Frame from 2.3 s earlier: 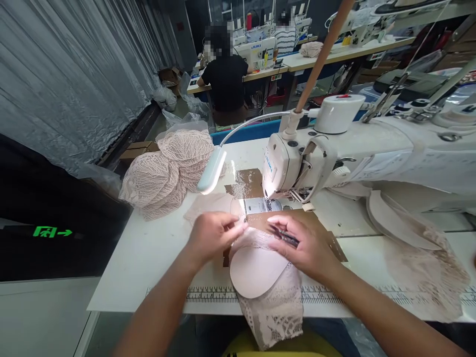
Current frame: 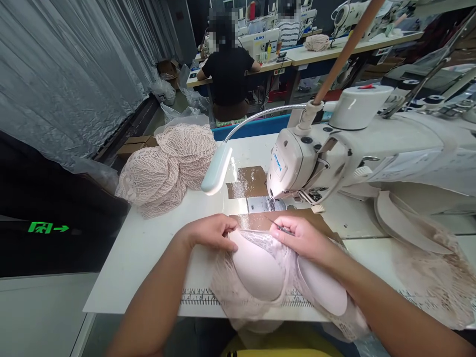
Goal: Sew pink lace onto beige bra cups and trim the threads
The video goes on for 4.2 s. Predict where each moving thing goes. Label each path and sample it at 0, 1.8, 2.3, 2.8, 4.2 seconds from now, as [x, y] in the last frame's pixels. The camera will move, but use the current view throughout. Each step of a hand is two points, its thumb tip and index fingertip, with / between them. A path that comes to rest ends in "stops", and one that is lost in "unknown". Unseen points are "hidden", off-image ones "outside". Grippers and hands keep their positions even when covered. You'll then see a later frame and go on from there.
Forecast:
black thread snips: [284, 229] [293, 227] [334, 250] [273, 243] hidden
beige bra cup with pink lace: [326, 288] [326, 288] [320, 284] [265, 287] hidden
beige bra cup with pink lace: [254, 270] [241, 267] [235, 275] [223, 302] [156, 183]
left hand: [242, 250]/[241, 242] [244, 205]/[254, 220] [247, 225]/[243, 227] [226, 305]/[219, 296] [162, 161]/[158, 154]
right hand: [268, 234]/[274, 243] [281, 229]/[277, 222] [316, 251]/[317, 244] [264, 239]/[257, 236] unknown

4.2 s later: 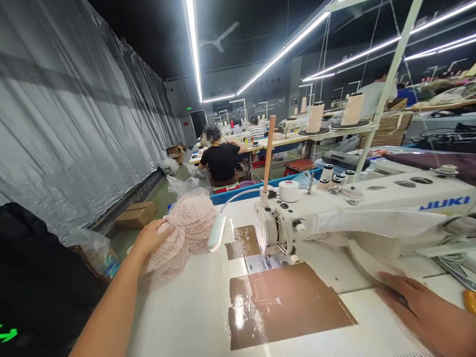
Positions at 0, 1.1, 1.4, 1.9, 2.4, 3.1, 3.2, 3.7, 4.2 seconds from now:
black thread snips: hidden hidden hidden hidden [310, 301] [342, 298] stops
beige bra cup with pink lace: hidden [260, 306] [212, 287] [216, 302] [219, 290] [293, 340] [293, 342] outside outside
beige bra cup with pink lace: hidden outside outside outside outside outside outside [159, 323] [155, 341]
left hand: [173, 227]/[168, 221] [231, 347]/outside [231, 347]/[232, 309] outside/[245, 330] [176, 330]/[184, 287] outside/[188, 339] outside/[187, 342] [196, 350]/[199, 312] outside

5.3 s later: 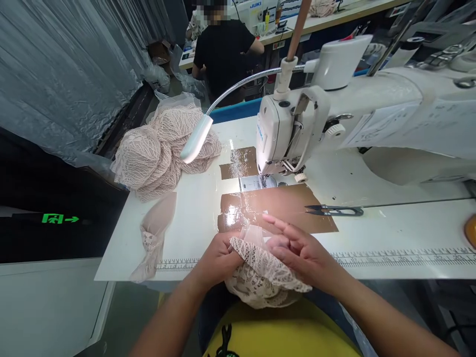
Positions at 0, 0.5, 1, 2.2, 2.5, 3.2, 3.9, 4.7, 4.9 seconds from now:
beige bra cup with pink lace: [262, 270] [258, 268] [265, 265] [253, 272] [250, 272] [250, 275] [262, 277] [277, 269] [274, 263]
left hand: [258, 249]/[260, 253] [253, 249]/[251, 257] [235, 236]/[235, 247] [246, 274]/[246, 252] [244, 271]/[247, 255] [244, 255]/[239, 261] [258, 271]/[254, 266] [278, 250]/[269, 254] [267, 234]/[257, 240]
right hand: [277, 248]/[263, 216] [271, 254]/[268, 245] [281, 245]/[290, 257] [251, 261]/[256, 271] [249, 251]/[258, 261] [250, 246]/[257, 255] [259, 256]/[267, 263] [274, 240]/[283, 248] [275, 229]/[278, 236]

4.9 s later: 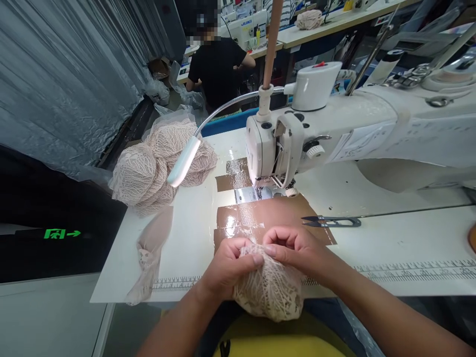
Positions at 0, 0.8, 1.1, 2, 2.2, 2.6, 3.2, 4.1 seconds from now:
beige bra cup with pink lace: [269, 283] [237, 211] [240, 217] [237, 204] [236, 204] [233, 202] [209, 227] [209, 227]
beige bra cup with pink lace: [151, 250] [151, 250] [151, 250] [151, 250] [151, 250] [151, 250] [157, 243] [260, 258]
left hand: [258, 253]/[251, 258] [270, 230]/[260, 237] [259, 217]/[269, 219] [255, 204]/[262, 201] [254, 203]/[261, 197] [254, 205]/[253, 190] [144, 237]/[143, 232] [236, 278]/[245, 276]
right hand: [266, 248]/[271, 254] [272, 220]/[267, 224] [273, 216]/[269, 222] [271, 207]/[265, 209] [271, 207]/[262, 207] [273, 209]/[259, 204] unknown

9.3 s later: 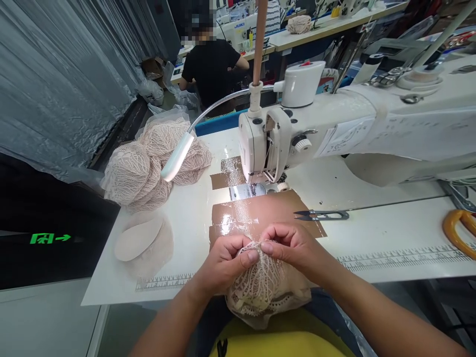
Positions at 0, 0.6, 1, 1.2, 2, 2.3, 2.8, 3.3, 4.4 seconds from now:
beige bra cup with pink lace: [262, 283] [219, 212] [232, 208] [235, 206] [235, 202] [233, 201] [232, 198] [241, 229] [238, 231]
left hand: [258, 252]/[252, 262] [227, 206]/[227, 216] [260, 222]/[257, 226] [259, 211]/[260, 216] [252, 198]/[255, 199] [252, 200]/[254, 199] [250, 201]/[249, 188] [243, 233]/[253, 220] [231, 196]/[227, 194]
right hand: [261, 245]/[264, 251] [284, 212]/[280, 216] [273, 214]/[262, 217] [272, 215]/[261, 214] [272, 204]/[257, 200] [272, 206]/[257, 201] [270, 206]/[255, 200] [269, 213]/[254, 214] [265, 217]/[253, 219]

